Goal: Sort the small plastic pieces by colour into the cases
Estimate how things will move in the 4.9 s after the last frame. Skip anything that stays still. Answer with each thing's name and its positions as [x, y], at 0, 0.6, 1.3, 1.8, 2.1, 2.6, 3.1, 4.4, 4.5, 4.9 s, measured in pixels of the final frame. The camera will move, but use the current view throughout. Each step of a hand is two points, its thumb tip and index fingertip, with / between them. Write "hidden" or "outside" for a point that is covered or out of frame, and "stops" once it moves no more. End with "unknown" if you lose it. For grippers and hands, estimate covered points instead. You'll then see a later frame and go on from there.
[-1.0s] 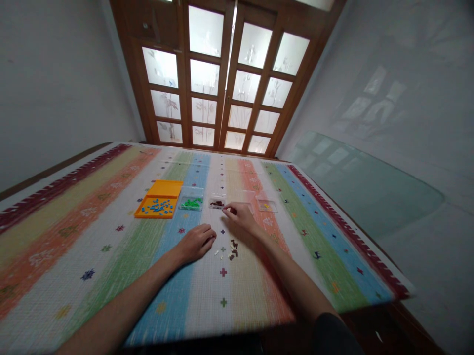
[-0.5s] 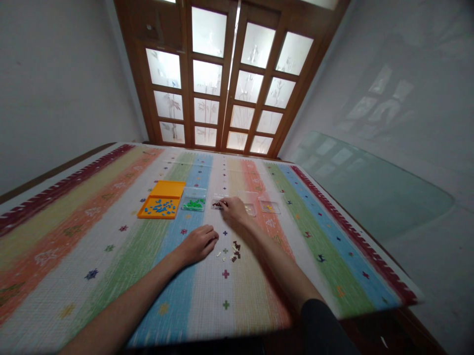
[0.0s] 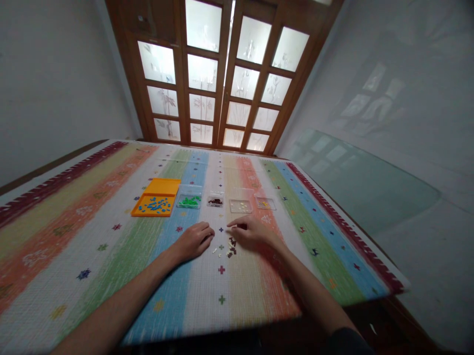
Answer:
small brown plastic piece: hidden [229, 232] [218, 200] hidden hidden hidden hidden hidden hidden hidden
small brown plastic piece: hidden hidden hidden hidden [232, 245] [232, 243] [232, 235] hidden hidden hidden
right hand: [232, 229]/[226, 228] [231, 233]/[227, 235] [219, 201]/[217, 202] [233, 228]/[228, 227] [236, 245]/[229, 244] [237, 246]/[232, 246] [235, 235]/[231, 236] [236, 245]/[230, 244] stops

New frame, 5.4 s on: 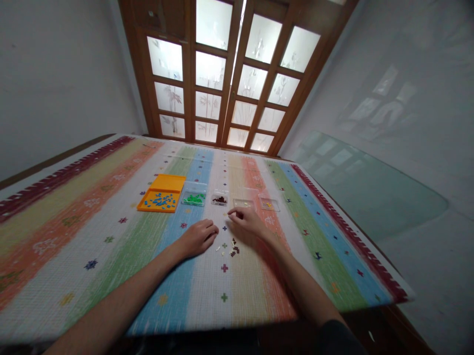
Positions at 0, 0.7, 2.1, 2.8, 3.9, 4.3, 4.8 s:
small brown plastic piece: [234, 241] [234, 241] [226, 201] hidden hidden hidden hidden
small brown plastic piece: hidden hidden [234, 244] [234, 244] [227, 212] [217, 199] hidden
right hand: [230, 216]/[227, 216] [227, 208]/[222, 206] [227, 201]/[224, 200] [238, 237]/[232, 236] [228, 213]/[226, 213] [219, 200]/[215, 200] [239, 246]/[236, 244]

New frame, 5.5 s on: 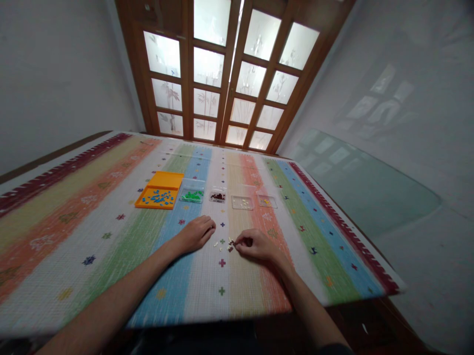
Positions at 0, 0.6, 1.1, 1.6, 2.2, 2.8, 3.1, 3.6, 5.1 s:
small brown plastic piece: [233, 245] [233, 242] [233, 242] [233, 240] [233, 241] [233, 240] [234, 240] [216, 196] hidden
right hand: [239, 248]/[234, 248] [238, 247]/[231, 246] [237, 247]/[233, 245] [237, 245]/[232, 240] [239, 245]/[232, 243] [239, 245]/[234, 245] [238, 242]/[234, 241] [219, 198]/[218, 198] [235, 230]/[231, 231]

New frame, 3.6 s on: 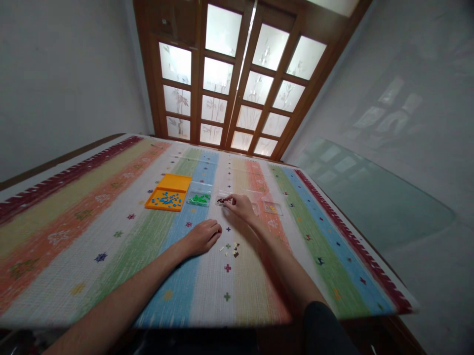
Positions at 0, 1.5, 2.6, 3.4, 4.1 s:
small brown plastic piece: [236, 248] [236, 248] [236, 248] [236, 248] [231, 218]
right hand: [225, 203]/[225, 203] [240, 236]/[237, 237] [240, 233]/[235, 232] [241, 251]/[235, 251] [233, 220]/[230, 222]

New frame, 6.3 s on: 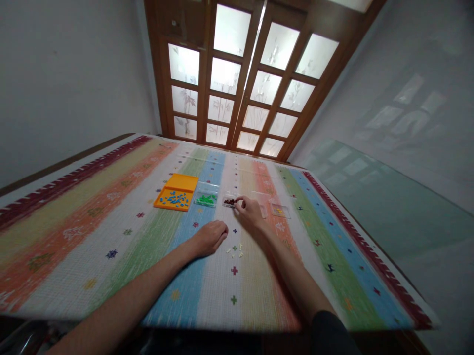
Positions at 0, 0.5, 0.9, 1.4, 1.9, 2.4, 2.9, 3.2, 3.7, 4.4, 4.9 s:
small white plastic piece: hidden [236, 247] [236, 247] [240, 243] [252, 216] [251, 206] hidden hidden hidden hidden hidden
small white plastic piece: [241, 254] [241, 254] [241, 254] [241, 254] [241, 254] [241, 254] [241, 254] [241, 254] [240, 248] [257, 206] [257, 206]
right hand: [235, 204]/[235, 202] [246, 225]/[243, 223] [244, 247]/[236, 246] [242, 247]/[241, 246] [252, 222]/[252, 222] [253, 208]/[250, 208] [244, 247]/[241, 238] [239, 257]/[237, 252] [242, 250]/[240, 252] [257, 209]/[256, 210] [257, 208]/[254, 208]

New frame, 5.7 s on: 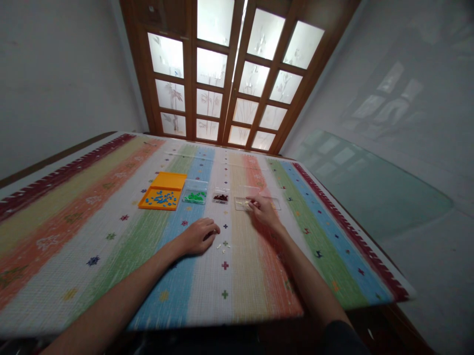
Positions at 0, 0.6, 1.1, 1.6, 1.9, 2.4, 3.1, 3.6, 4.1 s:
small white plastic piece: [226, 245] [226, 245] [228, 244] [246, 203] [246, 200] hidden hidden hidden hidden
small white plastic piece: hidden hidden hidden hidden hidden [219, 244] [224, 234] [236, 223] [238, 221]
left hand: [213, 236]/[217, 236] [215, 235]/[216, 237] [217, 235]/[215, 237] [217, 233]/[215, 236] [216, 233]/[215, 235] [217, 232]/[216, 234] [221, 244]/[216, 236] [219, 249]/[216, 247] [218, 247]/[217, 248]
right hand: [249, 204]/[245, 199] [243, 224]/[236, 220] [230, 246]/[229, 248] [246, 205]/[244, 207] [246, 202]/[242, 202] [224, 230]/[222, 234] [225, 231]/[226, 234] [237, 224]/[237, 224] [236, 223]/[238, 224]

